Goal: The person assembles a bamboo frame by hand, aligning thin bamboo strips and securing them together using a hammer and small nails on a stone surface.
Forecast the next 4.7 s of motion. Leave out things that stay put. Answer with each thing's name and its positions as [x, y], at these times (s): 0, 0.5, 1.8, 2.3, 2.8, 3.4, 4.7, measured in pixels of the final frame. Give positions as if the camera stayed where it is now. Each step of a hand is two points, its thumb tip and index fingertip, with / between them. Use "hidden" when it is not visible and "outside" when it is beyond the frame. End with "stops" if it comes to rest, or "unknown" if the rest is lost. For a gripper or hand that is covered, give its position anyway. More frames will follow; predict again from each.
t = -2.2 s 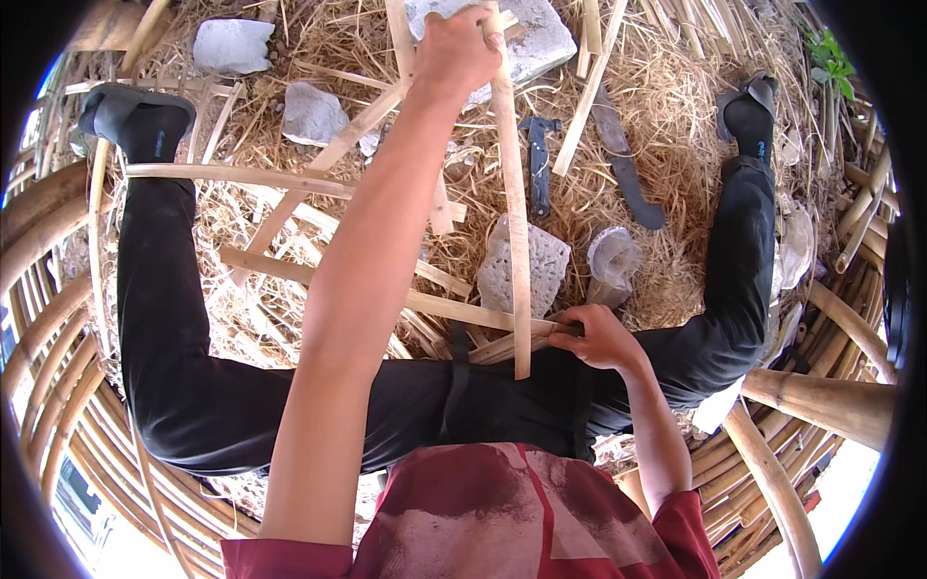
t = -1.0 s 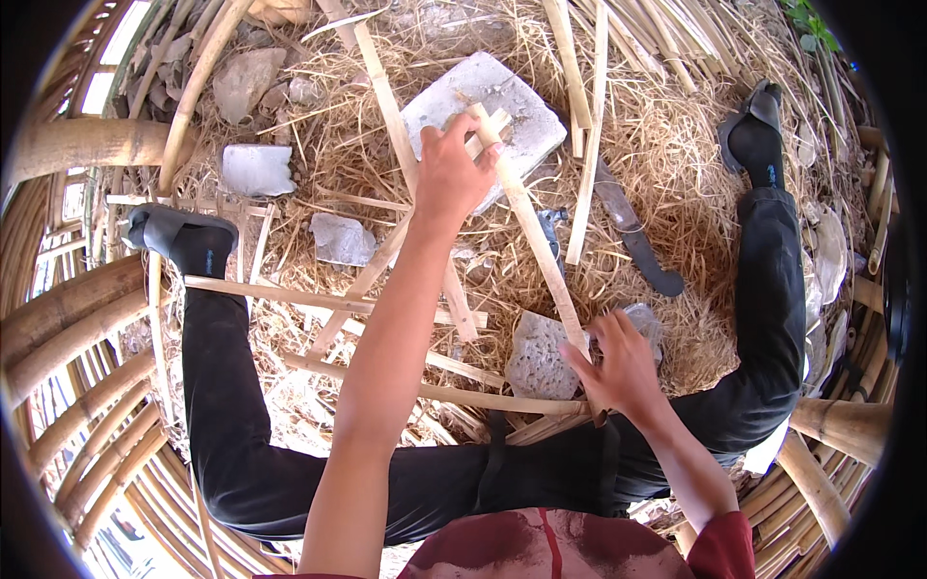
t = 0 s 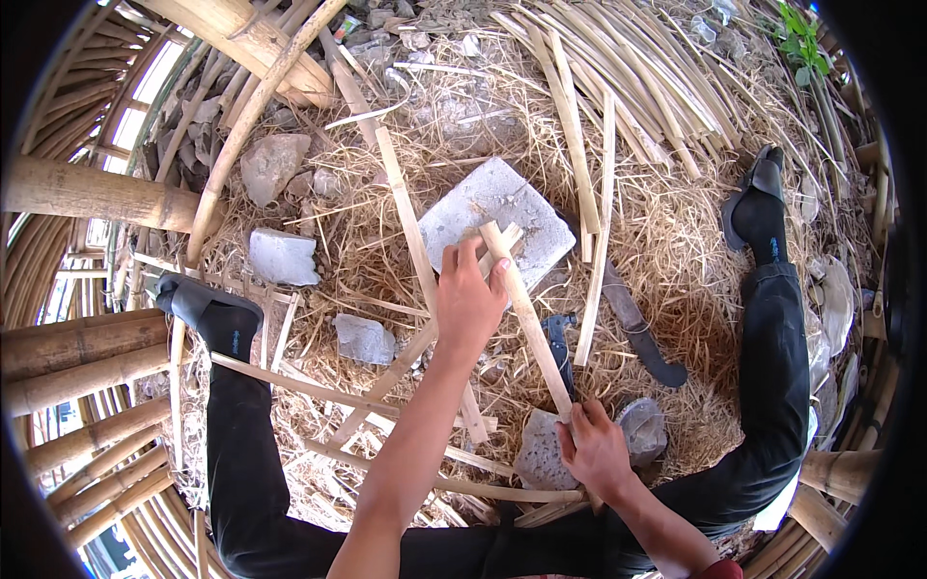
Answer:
long thin bamboo strip: [542, 352] [546, 365] [548, 361] [549, 361] [548, 360] [553, 368] [558, 370]
black and blue claw hammer: [561, 352] [561, 352] [561, 352] [561, 352] [561, 352] [561, 352] [594, 318]
left hand: [501, 262]/[483, 241] [502, 265]/[487, 235] [504, 262]/[493, 231] [506, 264]/[492, 228] [504, 261]/[492, 223] [493, 250]/[495, 238] [500, 246]/[499, 246]
right hand: [562, 428]/[575, 413] [596, 366]/[591, 348] [512, 242]/[507, 232] [511, 240]/[507, 232] [510, 240]/[507, 233] [505, 245]/[498, 232] [591, 325]/[594, 344]

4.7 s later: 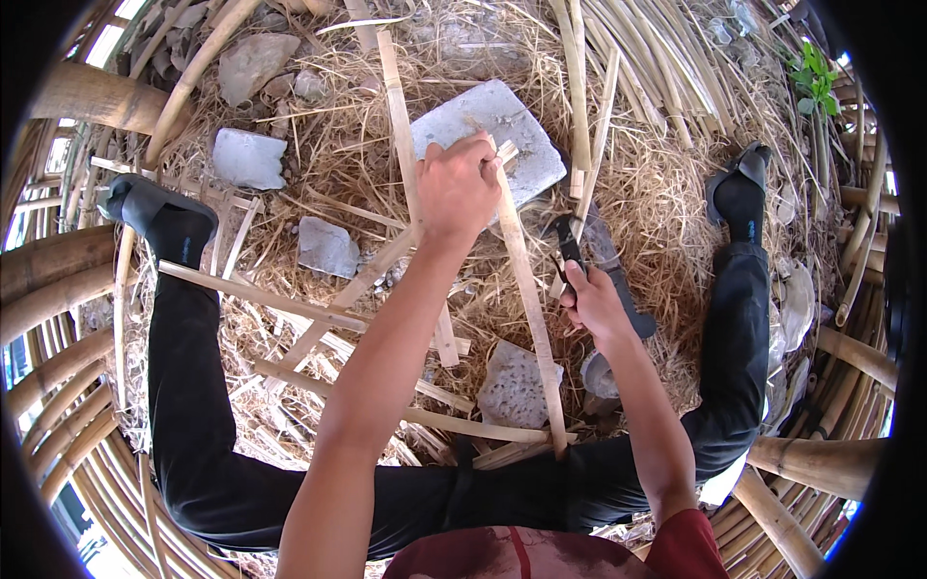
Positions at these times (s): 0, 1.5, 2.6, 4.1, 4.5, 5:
black and blue claw hammer: [571, 255] [554, 173] [559, 191] [577, 244] stops
right hand: [568, 261]/[566, 282] [542, 207]/[561, 214] [549, 220]/[563, 220] [753, 313]/[776, 288] [756, 331]/[778, 308] [770, 355]/[792, 332]

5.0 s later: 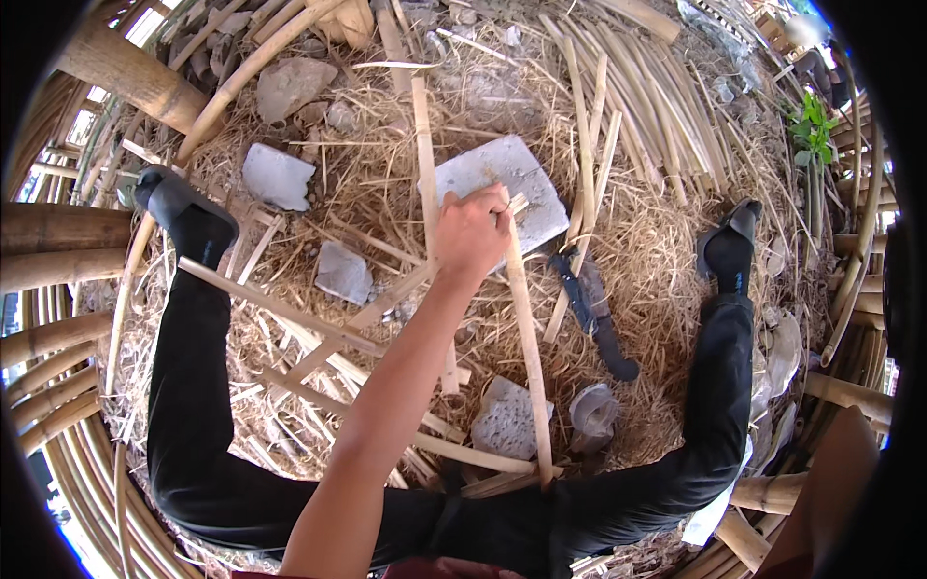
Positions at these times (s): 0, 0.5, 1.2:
left hand: [500, 212]/[498, 217] [500, 208]/[498, 215] [502, 231]/[495, 206]
right hand: [748, 388]/[770, 368] [745, 363]/[772, 338] [590, 299]/[581, 312]

